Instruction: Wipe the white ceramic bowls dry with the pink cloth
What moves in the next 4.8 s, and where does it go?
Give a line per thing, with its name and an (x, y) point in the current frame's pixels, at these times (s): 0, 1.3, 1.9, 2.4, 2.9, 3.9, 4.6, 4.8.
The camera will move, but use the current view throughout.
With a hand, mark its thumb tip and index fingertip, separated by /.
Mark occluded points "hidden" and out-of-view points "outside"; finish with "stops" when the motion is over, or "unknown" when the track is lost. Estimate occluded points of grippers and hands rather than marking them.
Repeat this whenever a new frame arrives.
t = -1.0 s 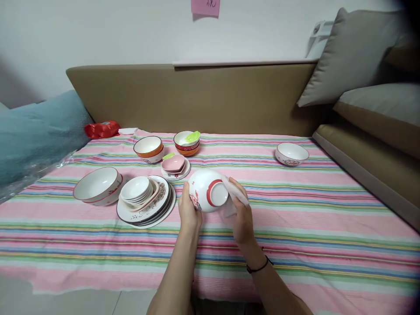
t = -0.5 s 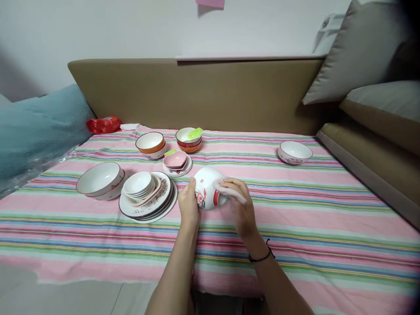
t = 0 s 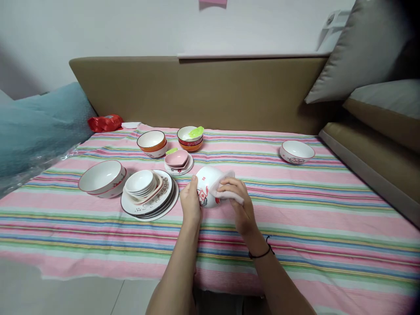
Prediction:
white ceramic bowl with red floral pattern: (210, 186) (204, 179) (201, 178) (208, 182) (202, 182) (210, 183) (218, 189) (219, 187)
pale pink cloth: (227, 191) (217, 186) (215, 183) (226, 185) (221, 185) (231, 187) (247, 202) (265, 200)
left hand: (197, 175)/(203, 180) (190, 178)/(202, 170) (189, 176)/(200, 169) (189, 174)/(200, 167) (182, 175)/(191, 170) (191, 172)/(199, 171) (199, 173)/(205, 178) (201, 174)/(207, 177)
right hand: (231, 194)/(218, 191) (219, 211)/(207, 194) (211, 207)/(208, 186) (224, 193)/(224, 173) (220, 198)/(209, 186) (228, 193)/(226, 173) (252, 207)/(238, 205) (275, 192)/(265, 182)

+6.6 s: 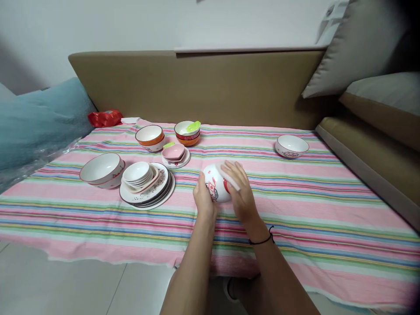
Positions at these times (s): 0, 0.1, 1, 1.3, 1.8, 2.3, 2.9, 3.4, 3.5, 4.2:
white ceramic bowl with red floral pattern: (216, 184) (213, 182) (212, 178) (207, 175) (222, 182) (215, 182) (214, 178) (222, 179) (226, 181) (220, 184)
pale pink cloth: (232, 180) (224, 178) (230, 179) (222, 175) (234, 174) (225, 177) (223, 176) (240, 174) (244, 174) (229, 178)
left hand: (202, 172)/(210, 172) (197, 174)/(207, 171) (195, 169)/(205, 166) (188, 169)/(202, 162) (209, 168)/(213, 186) (202, 166)/(209, 181) (200, 165)/(208, 172) (211, 166)/(207, 187) (213, 165)/(212, 187) (206, 164)/(213, 187)
right hand: (229, 182)/(221, 166) (221, 190)/(210, 177) (220, 189)/(214, 168) (216, 186)/(222, 163) (232, 176)/(225, 160) (223, 183)/(221, 163) (218, 188)/(209, 171) unknown

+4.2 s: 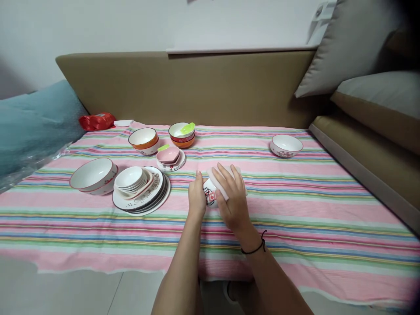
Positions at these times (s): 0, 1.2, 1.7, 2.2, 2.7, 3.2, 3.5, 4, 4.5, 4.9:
white ceramic bowl with red floral pattern: (215, 188) (229, 182) (225, 186) (223, 192) (223, 190) (229, 186) (227, 205) (229, 182) (225, 203) (233, 186)
pale pink cloth: (223, 182) (250, 183) (246, 174) (237, 173) (247, 181) (256, 179) (241, 183) (251, 182) (237, 184) (254, 181)
left hand: (201, 168)/(208, 191) (201, 170)/(208, 185) (203, 174)/(217, 176) (207, 172)/(216, 166) (194, 166)/(208, 165) (215, 170)/(223, 169) (217, 175)/(223, 187) (210, 168)/(218, 167) (218, 176)/(227, 186) (216, 171)/(220, 165)
right hand: (220, 188)/(215, 168) (252, 178)/(241, 169) (252, 175)/(241, 165) (238, 175)/(227, 173) (236, 178)/(237, 170) (247, 171)/(240, 168) (228, 184)/(227, 182) (238, 180)/(242, 170) (227, 188)/(227, 184) (238, 178)/(242, 172)

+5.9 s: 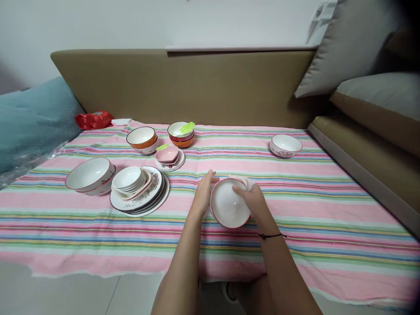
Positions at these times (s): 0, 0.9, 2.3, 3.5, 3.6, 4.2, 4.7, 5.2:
white ceramic bowl with red floral pattern: (230, 203) (230, 207) (217, 181) (207, 177) (207, 177) (208, 178) (223, 188) (226, 196)
pale pink cloth: (248, 184) (242, 188) (242, 182) (211, 201) (219, 198) (243, 189) (247, 175) (238, 182)
left hand: (212, 170)/(219, 171) (221, 177)/(231, 183) (202, 175)/(210, 168) unknown
right hand: (233, 186)/(233, 182) (228, 191)/(229, 187) (262, 170)/(247, 163) (216, 202)/(199, 204) (221, 203)/(206, 207) (262, 172)/(245, 171) (245, 176)/(237, 164) (240, 181)/(228, 175)

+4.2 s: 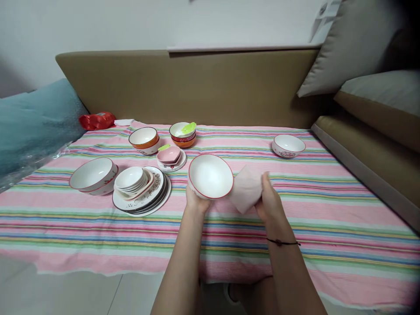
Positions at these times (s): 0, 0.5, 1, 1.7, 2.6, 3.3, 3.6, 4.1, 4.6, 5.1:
white ceramic bowl with red floral pattern: (211, 178) (226, 188) (229, 196) (219, 187) (202, 179) (208, 181) (213, 187) (215, 197) (217, 211) (210, 193)
pale pink cloth: (245, 189) (251, 175) (241, 182) (240, 182) (224, 212) (253, 173) (245, 176) (238, 182) (225, 193) (228, 189)
left hand: (196, 171)/(203, 163) (215, 176)/(224, 172) (221, 179)/(229, 175) (202, 173)/(209, 171) (188, 170)/(195, 163) (192, 171)/(199, 172) (198, 175)/(207, 175) (201, 181)/(213, 183) (208, 192)/(214, 191) (193, 178)/(203, 180)
right hand: (265, 172)/(247, 172) (248, 176)/(240, 164) (243, 181)/(231, 175) (243, 183)/(231, 176) (227, 206)/(223, 199) (255, 174)/(254, 160) (247, 178)/(237, 166) (239, 180)/(228, 175) (226, 191)/(211, 191) (231, 187)/(216, 183)

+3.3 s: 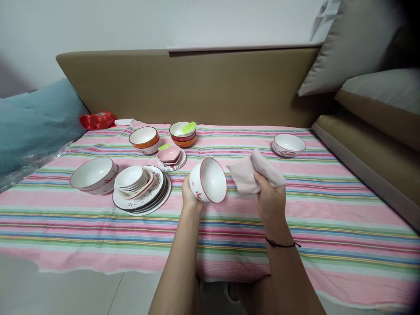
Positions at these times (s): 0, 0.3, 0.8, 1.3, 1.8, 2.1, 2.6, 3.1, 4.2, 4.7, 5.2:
white ceramic bowl with red floral pattern: (208, 180) (213, 186) (214, 196) (216, 210) (209, 192) (200, 185) (191, 178) hidden (214, 188) (207, 184) (211, 186)
pale pink cloth: (253, 172) (244, 175) (237, 181) (224, 192) (227, 189) (224, 195) (221, 207) (222, 211) (250, 166) (214, 179) (210, 185)
left hand: (191, 171)/(198, 172) (198, 174)/(207, 175) (201, 180)/(213, 182) (207, 191)/(213, 190) (193, 177)/(203, 179) (178, 173)/(189, 171) (165, 173)/(179, 168) unknown
right hand: (254, 173)/(253, 159) (246, 177)/(236, 165) (238, 179)/(227, 174) (225, 190)/(210, 190) (230, 186)/(215, 182) (227, 189)/(212, 185) (225, 199)/(215, 196) (223, 203)/(216, 194) (258, 176)/(250, 152) (214, 194)/(197, 175) (204, 199)/(188, 186)

